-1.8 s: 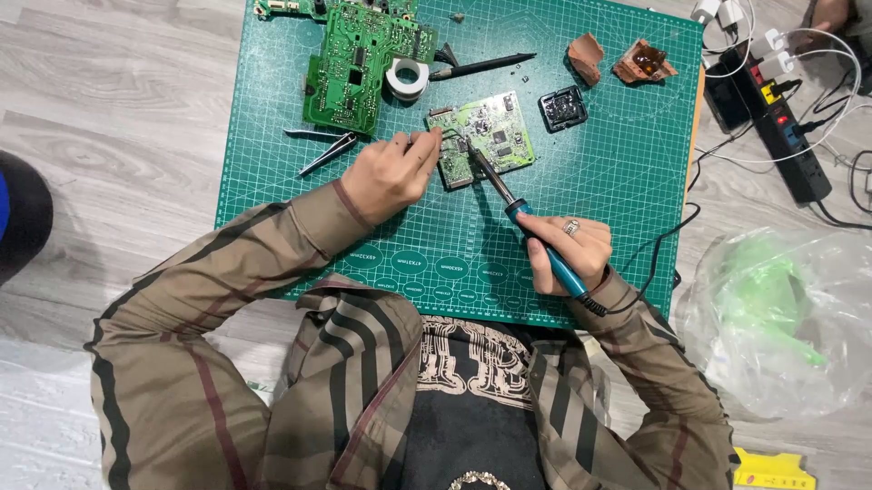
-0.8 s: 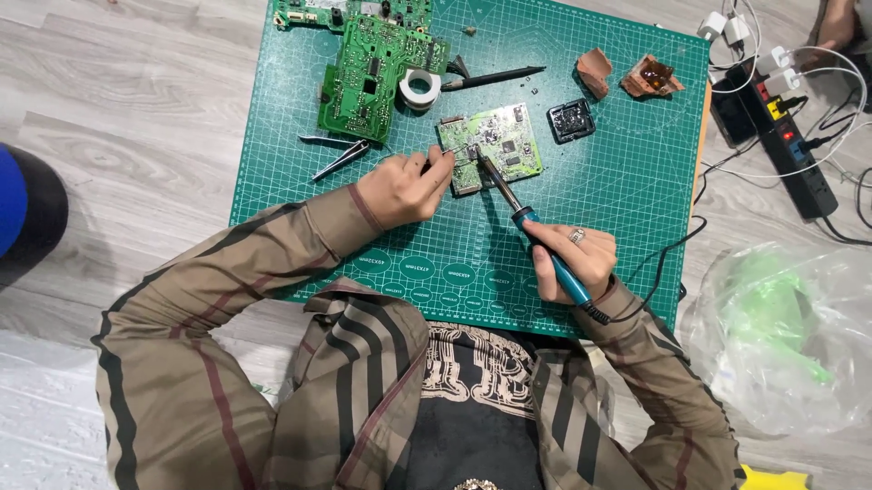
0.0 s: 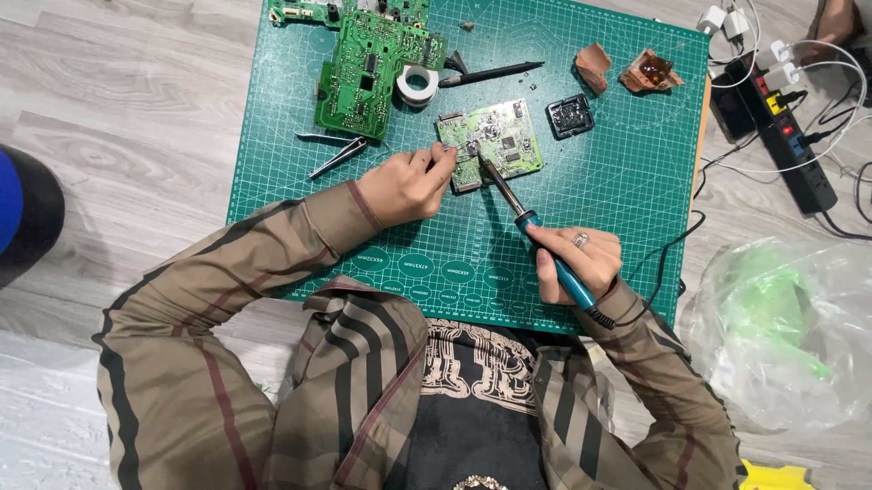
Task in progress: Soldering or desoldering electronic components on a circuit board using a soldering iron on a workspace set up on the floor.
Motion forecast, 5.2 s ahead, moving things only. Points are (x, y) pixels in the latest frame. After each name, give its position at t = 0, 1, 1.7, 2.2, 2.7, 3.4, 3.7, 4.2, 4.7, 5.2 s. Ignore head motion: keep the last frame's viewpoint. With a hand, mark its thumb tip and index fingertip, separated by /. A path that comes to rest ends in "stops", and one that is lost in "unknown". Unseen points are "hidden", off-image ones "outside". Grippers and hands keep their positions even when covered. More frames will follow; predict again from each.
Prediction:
left hand: (434, 148)/(446, 148) (442, 147)/(453, 150) (451, 153)/(451, 150) stops

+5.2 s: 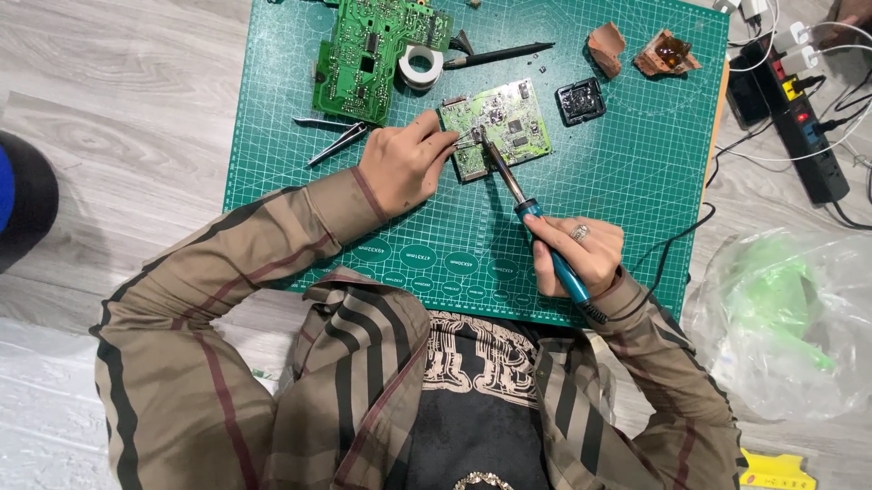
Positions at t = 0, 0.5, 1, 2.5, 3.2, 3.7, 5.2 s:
teal-handled soldering iron: (529, 211) (529, 211) (528, 208) (689, 89) (670, 94) (655, 86) (655, 82)
dark fine-tipped tweezers: (459, 140) (460, 141) (459, 138) (454, 131) (454, 128) (452, 128) (456, 122)
right hand: (540, 242)/(525, 219) (542, 243)/(527, 219) (539, 238)/(524, 214) (722, 100)/(714, 77) (710, 104)/(698, 84) (701, 113)/(682, 75) (701, 107)/(676, 71)

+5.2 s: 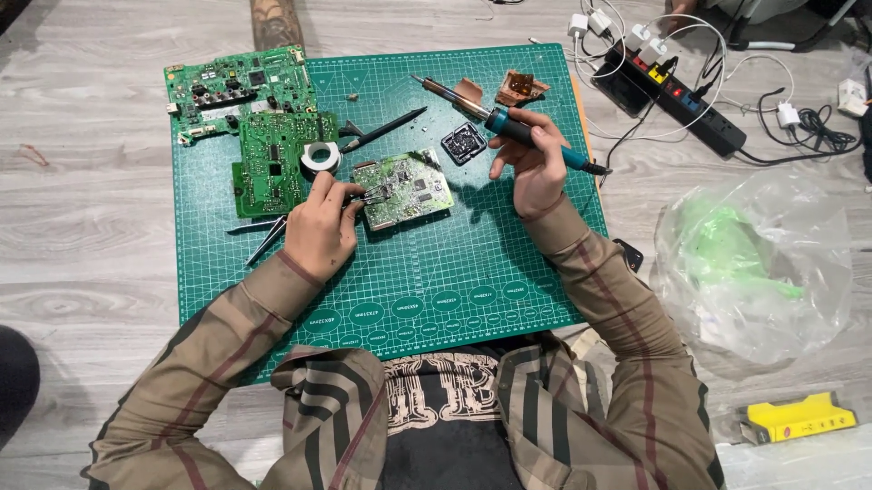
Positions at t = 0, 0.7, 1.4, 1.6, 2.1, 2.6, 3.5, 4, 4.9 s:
teal-handled soldering iron: (499, 121) (506, 122) (512, 120) (518, 117) (520, 164) (564, 122) (535, 120) stops
small green circuit board: (403, 188) (403, 188) (403, 188) (406, 187) (411, 192) (427, 201) (438, 214) (436, 212) (427, 203)
dark fine-tipped tweezers: (361, 196) (358, 195) (360, 197) (362, 193) (365, 202) (376, 210) (386, 220) (386, 219) (374, 213)
left hand: (361, 201)/(361, 193) (356, 198)/(357, 191) (359, 200)/(359, 190) (351, 202)/(358, 185) (354, 206)/(354, 195) (349, 214)/(364, 197) (360, 213)/(376, 208) (359, 217)/(376, 207) (349, 215)/(364, 201)
right hand: (538, 127)/(511, 109) (545, 127)/(520, 108) (555, 126)/(528, 108) (556, 119)/(536, 104) (543, 146)/(538, 154) (599, 122)/(576, 112) (573, 122)/(549, 109) (573, 121)/(551, 107) (579, 125)/(555, 111)

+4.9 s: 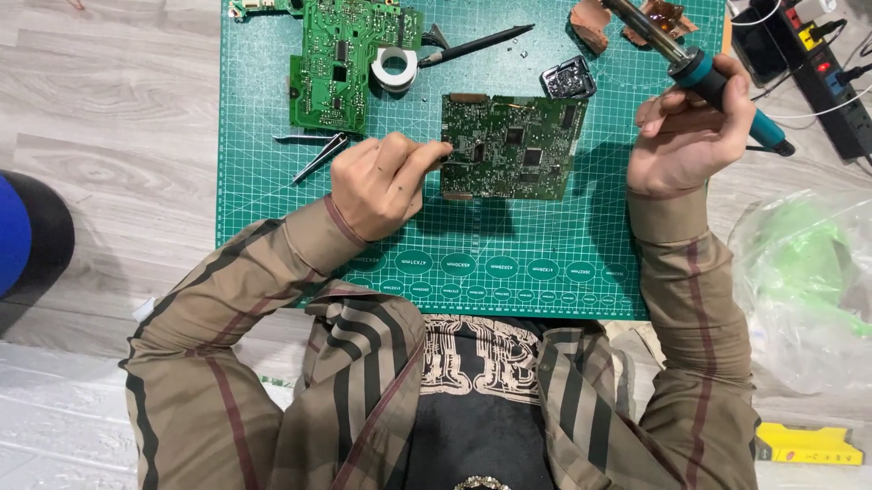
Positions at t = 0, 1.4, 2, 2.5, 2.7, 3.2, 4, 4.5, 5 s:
teal-handled soldering iron: (692, 68) (699, 85) (681, 125) (660, 130) (660, 129) stops
small green circuit board: (511, 147) (504, 132) (492, 120) (490, 115) stops
dark fine-tipped tweezers: (451, 155) (440, 145) (435, 135) (433, 132) stops
left hand: (418, 149)/(443, 138) (421, 140)/(436, 127) (418, 127)/(431, 114) (413, 121)/(427, 110) stops
right hand: (749, 86)/(722, 56) (761, 92)/(723, 76) (753, 104)/(721, 114) (730, 106)/(715, 111) (734, 105)/(713, 111) (729, 104)/(706, 110) (732, 101)/(709, 106) (725, 102)/(705, 106) (732, 99)/(711, 106)

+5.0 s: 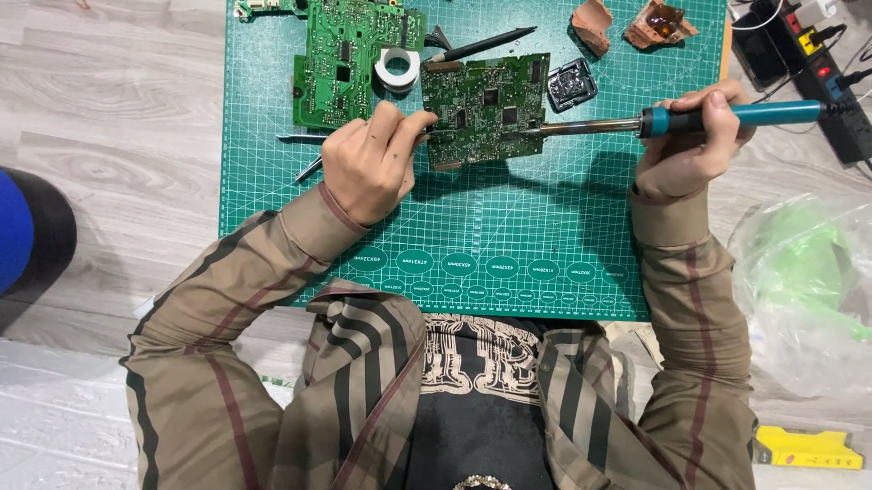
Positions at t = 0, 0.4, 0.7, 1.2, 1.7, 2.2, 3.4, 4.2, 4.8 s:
teal-handled soldering iron: (654, 122) (657, 122) (657, 123) (657, 125) (649, 127) (659, 121) (671, 80) (643, 101) (646, 100)
small green circuit board: (485, 110) (486, 110) (485, 109) (485, 109) (483, 108) (483, 107) (472, 129) stops
left hand: (410, 120)/(427, 106) (414, 118)/(425, 106) (412, 119)/(426, 105) (410, 123)/(424, 106) (414, 124)/(425, 109) (412, 123)/(424, 105) (421, 133)/(421, 118) (431, 142)/(435, 134) (417, 136)/(431, 126)
right hand: (723, 98)/(703, 105) (728, 97)/(708, 102) (727, 99)/(708, 104) (726, 101)/(702, 108) (716, 105)/(694, 112) (728, 102)/(706, 108) (722, 90)/(704, 66) (696, 78)/(672, 87) (699, 79)/(672, 87)

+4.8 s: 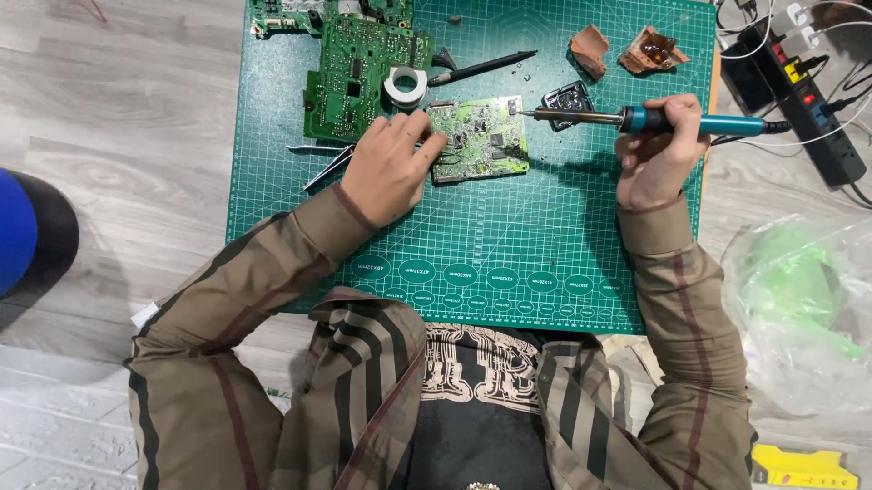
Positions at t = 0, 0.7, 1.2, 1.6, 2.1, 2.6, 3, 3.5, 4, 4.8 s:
teal-handled soldering iron: (634, 120) (637, 130) (657, 146) (652, 147) (644, 147) (641, 149) stops
small green circuit board: (477, 139) (477, 139) (477, 139) (479, 138) (479, 138) (502, 130) (515, 123) stops
dark fine-tipped tweezers: (447, 152) (433, 145) (429, 142) (424, 148) (422, 154) (419, 152) (430, 158) (434, 166) (450, 164) (457, 164)
left hand: (425, 147)/(439, 138) (427, 142)/(428, 134) (420, 147)/(423, 129) (421, 154)/(413, 134) (421, 153)/(412, 141) (412, 150)/(405, 141) (424, 160)/(423, 144) (432, 174)/(430, 158) (442, 167)/(447, 152) (441, 168)/(451, 159)
right hand: (679, 101)/(656, 109) (682, 105)/(661, 119) (706, 108)/(695, 117) (698, 107)/(689, 114) (688, 105)/(679, 115) (683, 109)/(674, 123) (682, 105)/(672, 119) stops

